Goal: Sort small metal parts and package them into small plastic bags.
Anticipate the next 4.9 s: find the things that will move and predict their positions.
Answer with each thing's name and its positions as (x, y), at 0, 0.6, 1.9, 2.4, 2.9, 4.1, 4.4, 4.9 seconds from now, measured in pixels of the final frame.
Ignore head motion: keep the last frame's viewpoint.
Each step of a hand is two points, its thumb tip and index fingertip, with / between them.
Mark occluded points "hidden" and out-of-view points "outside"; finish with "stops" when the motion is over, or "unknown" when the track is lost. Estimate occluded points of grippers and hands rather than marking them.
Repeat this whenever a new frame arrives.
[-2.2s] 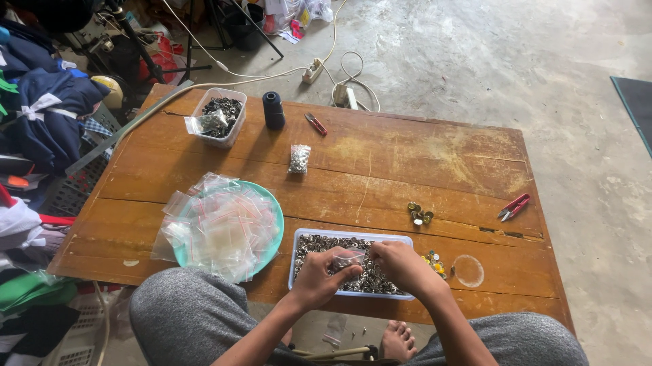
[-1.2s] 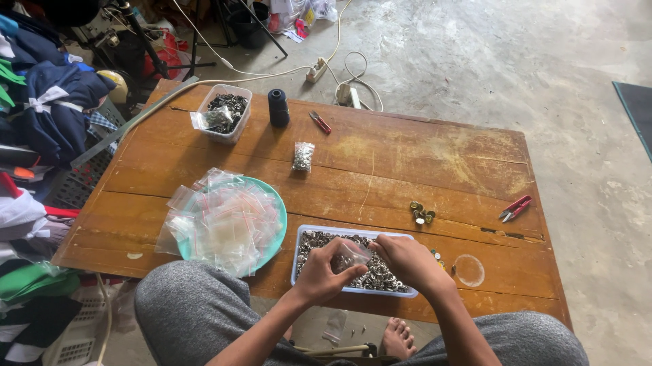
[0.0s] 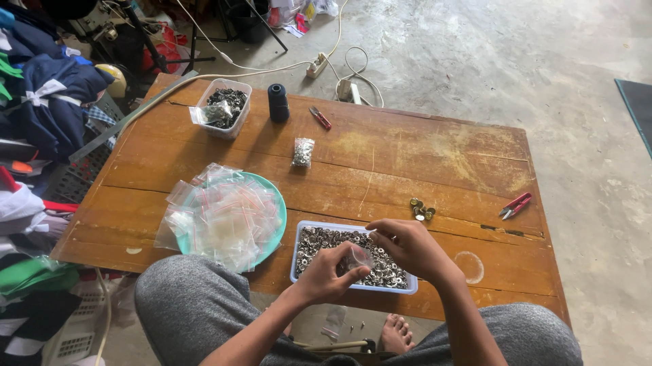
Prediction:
right hand: (370, 238)/(366, 230) (361, 276)/(354, 262) (368, 241)/(381, 248) (377, 260)/(370, 253) (374, 252)/(378, 257) (370, 250)/(375, 251) (372, 249)/(370, 248) (363, 242)/(368, 240)

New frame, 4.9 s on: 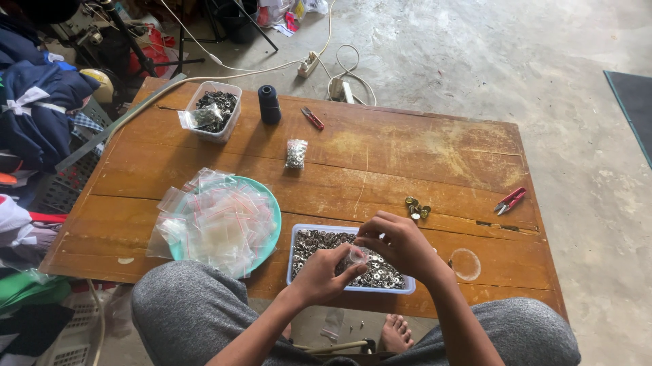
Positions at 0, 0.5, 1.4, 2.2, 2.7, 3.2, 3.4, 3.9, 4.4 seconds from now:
left hand: (366, 268)/(361, 261) (366, 269)/(362, 261) (358, 268)/(361, 243) (362, 272)/(362, 258) (357, 263)/(357, 256) (357, 258)/(357, 250) (356, 254)/(357, 251) (359, 261)/(351, 262) (361, 260)/(349, 255)
right hand: (357, 241)/(362, 239) (359, 246)/(358, 240) (366, 266)/(346, 256) (375, 258)/(378, 262) (362, 269)/(363, 251) (362, 257)/(363, 265) (362, 253)/(373, 259) (371, 245)/(369, 241) (364, 249)/(351, 243)

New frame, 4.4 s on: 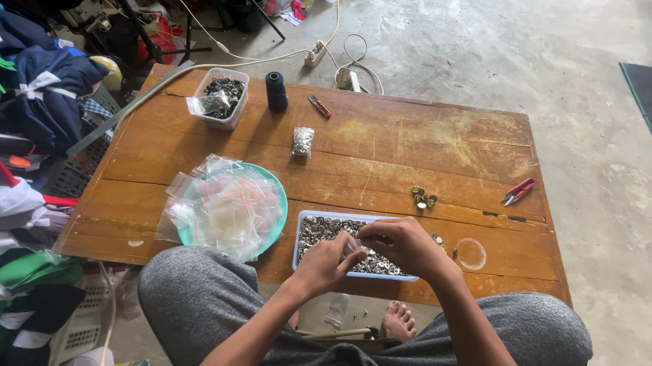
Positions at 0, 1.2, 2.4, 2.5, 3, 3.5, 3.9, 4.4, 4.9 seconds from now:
right hand: (367, 244)/(355, 238) (367, 242)/(355, 239) (368, 239)/(354, 236) (369, 239)/(356, 236) (362, 243)/(351, 237) (362, 247)/(352, 236) (365, 242)/(357, 236) (364, 244)/(358, 237) (366, 231)/(366, 229)

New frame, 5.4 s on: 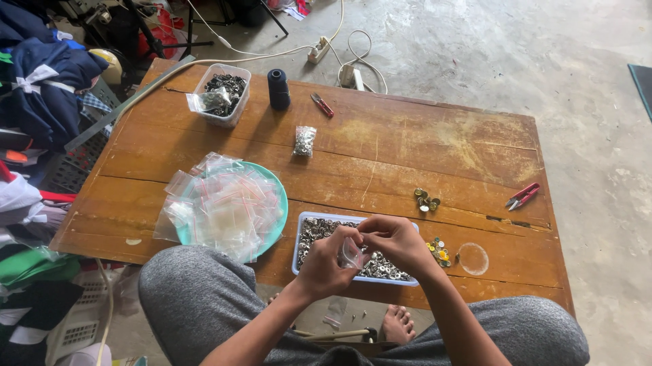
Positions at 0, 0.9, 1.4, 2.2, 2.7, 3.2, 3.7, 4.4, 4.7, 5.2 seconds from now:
small clear zip bag of metal parts: (351, 254) (345, 243) (346, 247) (345, 247) (346, 242) (353, 236) (349, 233) (341, 230) (337, 226) (351, 232)
left hand: (368, 260)/(358, 245) (359, 235)/(359, 224) (357, 240)/(356, 232) (356, 248)/(356, 237) (364, 246)/(355, 229) (375, 244)/(356, 229) (368, 239)/(350, 232) (357, 238)/(348, 221) (354, 227)/(345, 217) (363, 233)/(361, 232)
right hand: (357, 238)/(356, 231) (356, 225)/(358, 227) (360, 234)/(359, 228) (364, 236)/(354, 232) (367, 229)/(365, 225) (373, 215)/(367, 207) (370, 225)/(355, 211) (355, 254)/(358, 228) (361, 256)/(351, 240) (378, 240)/(370, 238)

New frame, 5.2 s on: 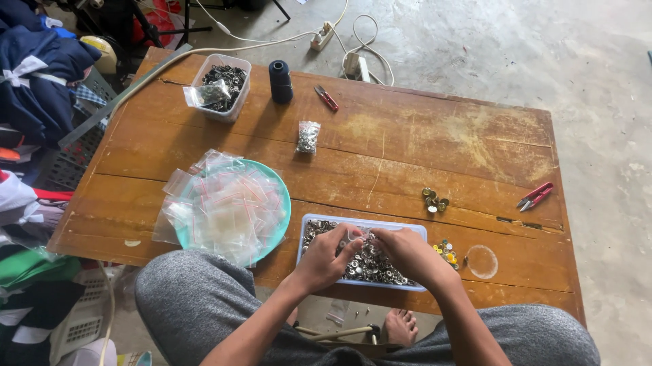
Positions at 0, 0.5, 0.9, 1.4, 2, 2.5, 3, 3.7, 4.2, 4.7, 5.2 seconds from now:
small clear zip bag of metal parts: (351, 239) (352, 242) (352, 246) (363, 253) (360, 249) (351, 248) (341, 233) (343, 230) (349, 241) (355, 244) (354, 247)
left hand: (364, 241)/(362, 237) (364, 244)/(363, 239) (365, 250)/(363, 239) (369, 262)/(367, 244) (369, 259)/(367, 249) (367, 265)/(368, 238) (361, 242)/(354, 222) (363, 244)/(348, 222) (367, 249)/(358, 238) (370, 258)/(359, 239) (379, 260)/(360, 245)
right hand: (379, 245)/(371, 242) (383, 249)/(378, 243) (390, 240)/(379, 231) (385, 249)/(371, 240) (378, 251)/(369, 239) (393, 250)/(385, 235) (373, 248)/(369, 245) (375, 238)/(369, 234) (374, 238)/(364, 231) (376, 236)/(364, 232) (369, 246)/(356, 238)

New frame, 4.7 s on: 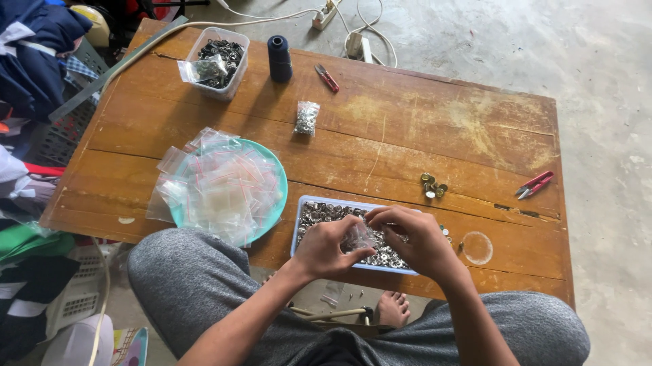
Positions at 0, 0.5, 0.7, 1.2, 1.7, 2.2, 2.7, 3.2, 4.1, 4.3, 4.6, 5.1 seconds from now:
left hand: (374, 251)/(363, 231) (383, 254)/(364, 238) (379, 251)/(367, 231) (370, 242)/(372, 219) (378, 244)/(374, 230) (375, 239)/(371, 235) (379, 251)/(367, 234) stops
right hand: (381, 229)/(369, 225) (374, 239)/(361, 231) (388, 219)/(376, 212) (364, 241)/(363, 238) (381, 237)/(369, 221) (369, 228)/(364, 221) (372, 234)/(366, 229) (371, 248)/(364, 239) (369, 231)/(366, 227) stops

